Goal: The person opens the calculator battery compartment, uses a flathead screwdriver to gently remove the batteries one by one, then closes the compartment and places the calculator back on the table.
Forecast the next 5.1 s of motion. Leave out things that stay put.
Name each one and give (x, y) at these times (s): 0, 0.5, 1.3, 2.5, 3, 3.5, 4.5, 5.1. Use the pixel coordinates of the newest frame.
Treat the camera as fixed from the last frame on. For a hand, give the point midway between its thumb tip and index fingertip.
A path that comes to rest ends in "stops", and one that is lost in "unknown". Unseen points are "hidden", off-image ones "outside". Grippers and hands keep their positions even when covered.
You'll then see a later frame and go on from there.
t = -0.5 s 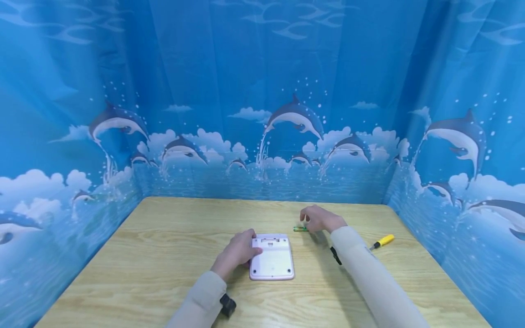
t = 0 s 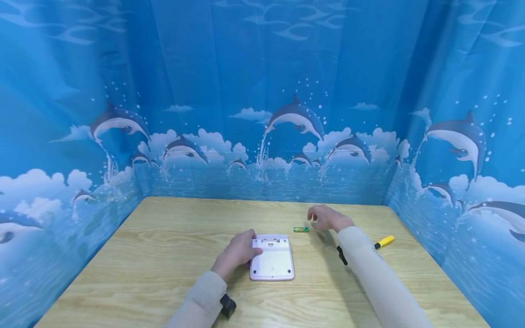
small white battery cover: hidden hidden hidden (335, 226) (334, 226) (334, 225) (330, 222) (322, 220)
right hand: (311, 224) (318, 225) (330, 225) (335, 228) (332, 228) (331, 228) (327, 225) (318, 221)

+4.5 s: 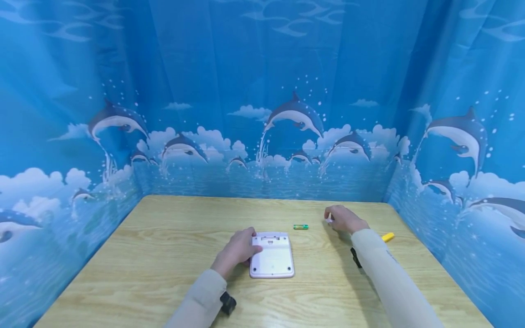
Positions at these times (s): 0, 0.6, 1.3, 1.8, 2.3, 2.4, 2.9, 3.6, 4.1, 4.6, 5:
small white battery cover: (330, 220) (322, 217) (309, 215) (299, 218) (291, 222) (290, 223) (285, 226) (277, 230) (274, 232) (270, 234) (267, 234)
right hand: (326, 222) (318, 219) (305, 217) (293, 221) (287, 225) (286, 226) (280, 229) (274, 233) (271, 234) (266, 237) (264, 237)

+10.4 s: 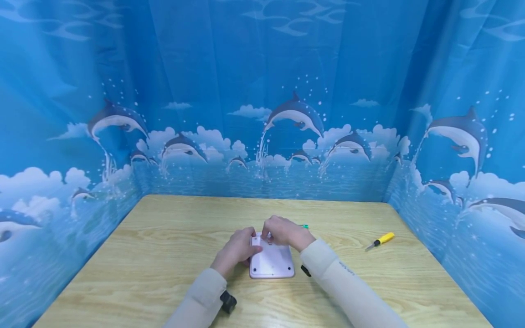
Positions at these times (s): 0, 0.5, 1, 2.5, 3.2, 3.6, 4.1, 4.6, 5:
right hand: (265, 241) (266, 239) (265, 240) (265, 241) (265, 241) (265, 239) (276, 235) (281, 241) (280, 243)

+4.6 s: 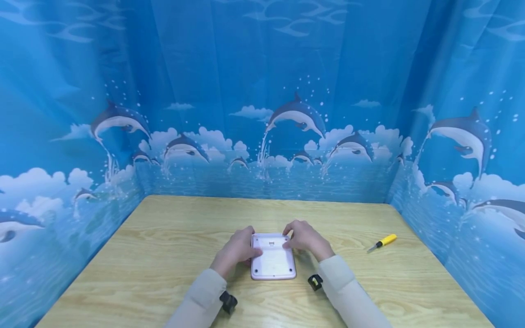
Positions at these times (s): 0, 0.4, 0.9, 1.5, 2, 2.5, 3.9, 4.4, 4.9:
white and pink calculator: (273, 256) (273, 256) (274, 256) (274, 252) (273, 249) (270, 243) (274, 231) (277, 236) (276, 239)
small white battery cover: (272, 240) (271, 240) (272, 240) (274, 235) (275, 233) (274, 227) hidden hidden hidden
left hand: (258, 246) (257, 253) (258, 253) (260, 247) (261, 240) (266, 233) (272, 236) (277, 247) (283, 244)
right hand: (283, 242) (282, 244) (282, 243) (281, 243) (282, 243) (280, 244) (282, 214) (285, 218) (286, 219)

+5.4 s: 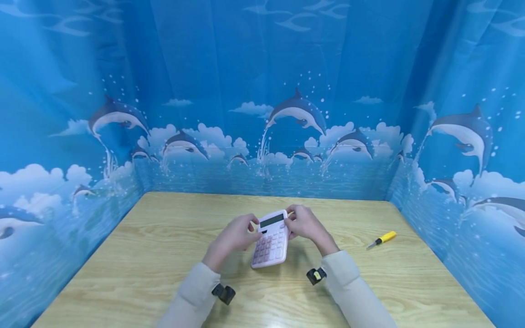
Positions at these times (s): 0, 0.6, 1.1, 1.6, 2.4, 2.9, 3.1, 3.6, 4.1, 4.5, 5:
white and pink calculator: (271, 240) (270, 242) (270, 243) (269, 243) (268, 247) (270, 248) (270, 249) (270, 252) stops
left hand: (260, 231) (251, 231) (253, 233) (252, 232) (249, 232) (250, 232) (250, 232) (251, 234) stops
right hand: (284, 218) (282, 220) (282, 221) (282, 222) (280, 228) (280, 230) (280, 231) (282, 233) (282, 235) (282, 238) (284, 240)

